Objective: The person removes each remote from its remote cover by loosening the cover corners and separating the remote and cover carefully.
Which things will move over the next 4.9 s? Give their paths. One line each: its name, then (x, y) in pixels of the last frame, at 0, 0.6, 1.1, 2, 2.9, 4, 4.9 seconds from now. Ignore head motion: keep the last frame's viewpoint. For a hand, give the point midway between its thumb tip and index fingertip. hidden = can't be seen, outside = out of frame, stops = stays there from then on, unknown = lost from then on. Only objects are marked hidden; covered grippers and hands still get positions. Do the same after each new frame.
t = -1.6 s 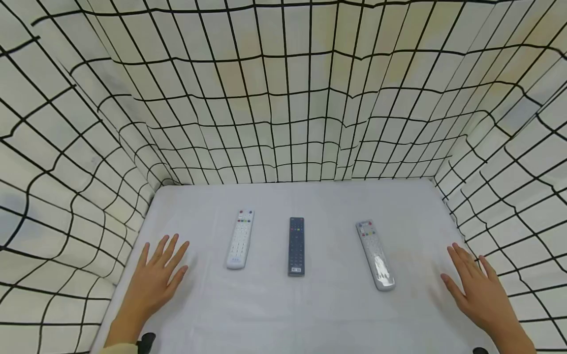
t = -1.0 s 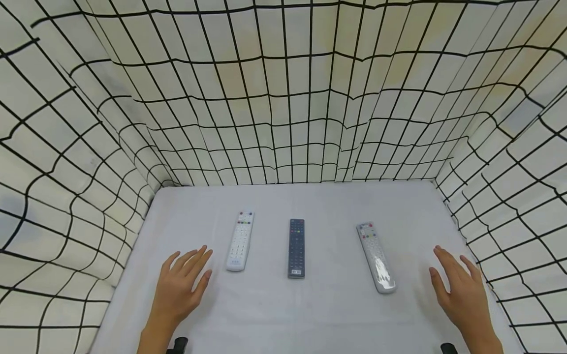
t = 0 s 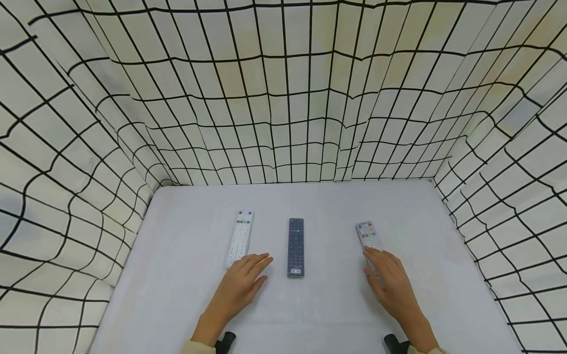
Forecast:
black remote control: (295, 248) (295, 248) (295, 248) (295, 248) (310, 262) (305, 271) (306, 268)
translucent silicone remote cover: (295, 248) (295, 248) (295, 248) (295, 248) (310, 262) (305, 273) (306, 270)
left hand: (259, 267) (278, 274) (288, 275) (288, 270) (296, 261) (290, 242) (294, 241)
right hand: (353, 260) (320, 269) (304, 276) (295, 275) (302, 262) (300, 245) (303, 239)

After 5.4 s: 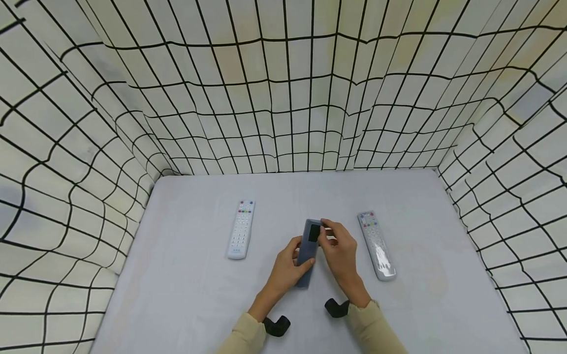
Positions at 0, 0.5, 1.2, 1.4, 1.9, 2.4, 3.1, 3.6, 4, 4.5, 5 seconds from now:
black remote control: (308, 253) (311, 254) (310, 256) (307, 258) (304, 262) (302, 262) (302, 252) (301, 253) (300, 258) stops
translucent silicone remote cover: (308, 254) (311, 255) (310, 257) (307, 259) (304, 263) (302, 263) (301, 253) (300, 253) (298, 258) stops
left hand: (301, 246) (303, 253) (302, 255) (300, 257) (296, 260) (295, 259) (291, 253) (287, 253) (285, 257) (284, 260) (290, 256)
right hand: (310, 225) (312, 223) (316, 224) (315, 225) (307, 231) (308, 232) (304, 234) (305, 241) (305, 248) stops

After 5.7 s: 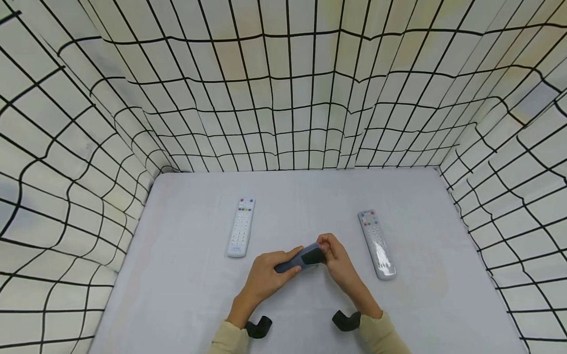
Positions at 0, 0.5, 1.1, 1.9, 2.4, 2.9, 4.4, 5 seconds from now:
black remote control: (299, 260) (303, 262) (305, 261) (303, 244) (308, 241) (305, 240) stops
translucent silicone remote cover: (297, 261) (300, 263) (302, 262) (300, 246) (306, 246) (304, 246) (303, 250) (303, 253)
left hand: (291, 258) (296, 261) (297, 260) (295, 244) (292, 231) (287, 227) (282, 237) (281, 242)
right hand: (308, 243) (308, 248) (302, 251) (304, 235) (307, 226) (302, 225) (301, 235) (300, 240)

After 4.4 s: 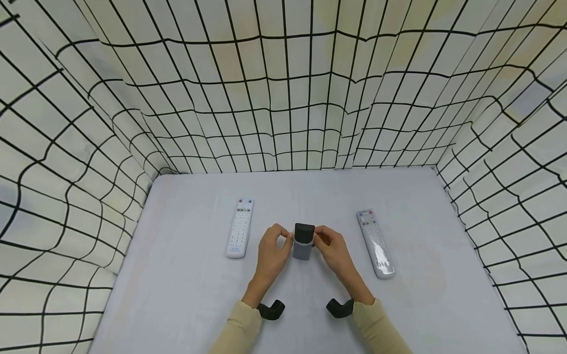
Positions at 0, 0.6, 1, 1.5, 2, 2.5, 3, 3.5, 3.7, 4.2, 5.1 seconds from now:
black remote control: (303, 241) (303, 244) (303, 242) (303, 243) (303, 245) (303, 243) (304, 241) (306, 236) (305, 234) (306, 231) (315, 221)
left hand: (281, 237) (280, 242) (280, 243) (280, 246) (280, 249) (280, 250) (282, 248) (281, 247) (281, 247) (282, 246) (286, 242)
right hand: (299, 235) (298, 239) (299, 240) (299, 244) (299, 246) (300, 247) (300, 245) (301, 239) (300, 236) (298, 230) (307, 221)

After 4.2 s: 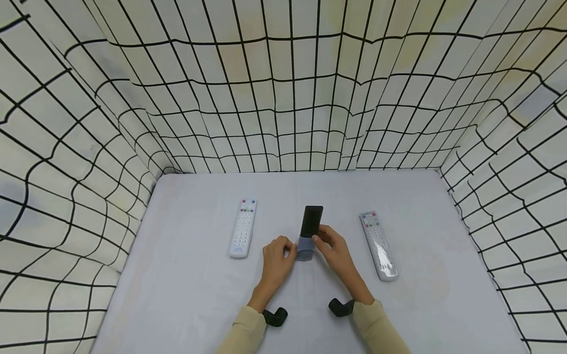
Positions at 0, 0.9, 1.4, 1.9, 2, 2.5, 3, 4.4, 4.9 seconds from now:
black remote control: (309, 232) (319, 222) (320, 220) (322, 222) (322, 222) (322, 222) (326, 222) (326, 227) (318, 236)
translucent silicone remote cover: (305, 248) (310, 241) (312, 238) (314, 239) (315, 239) (317, 240) (321, 240) (322, 247) (322, 256)
left hand: (285, 247) (289, 243) (293, 249) (296, 253) (296, 253) (296, 255) (302, 257) (294, 232) (296, 216)
right hand: (301, 231) (310, 222) (313, 219) (314, 217) (314, 216) (314, 213) (319, 213) (319, 218) (308, 224)

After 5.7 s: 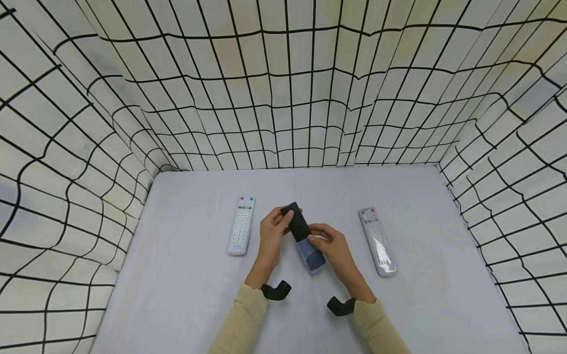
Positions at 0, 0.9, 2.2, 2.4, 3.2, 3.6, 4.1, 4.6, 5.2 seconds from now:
black remote control: (302, 236) (296, 230) (298, 230) (298, 230) (287, 229) (280, 226) (284, 224) (287, 227) (281, 228)
translucent silicone remote cover: (311, 254) (307, 244) (313, 245) (313, 244) (305, 241) (300, 232) (306, 228) (308, 232) (304, 232)
left hand: (284, 209) (272, 203) (276, 206) (276, 206) (260, 206) (246, 210) (251, 210) (258, 209) (253, 212)
right hand: (297, 232) (300, 235) (311, 236) (312, 237) (305, 231) (303, 235) (295, 239) (294, 244) (293, 245)

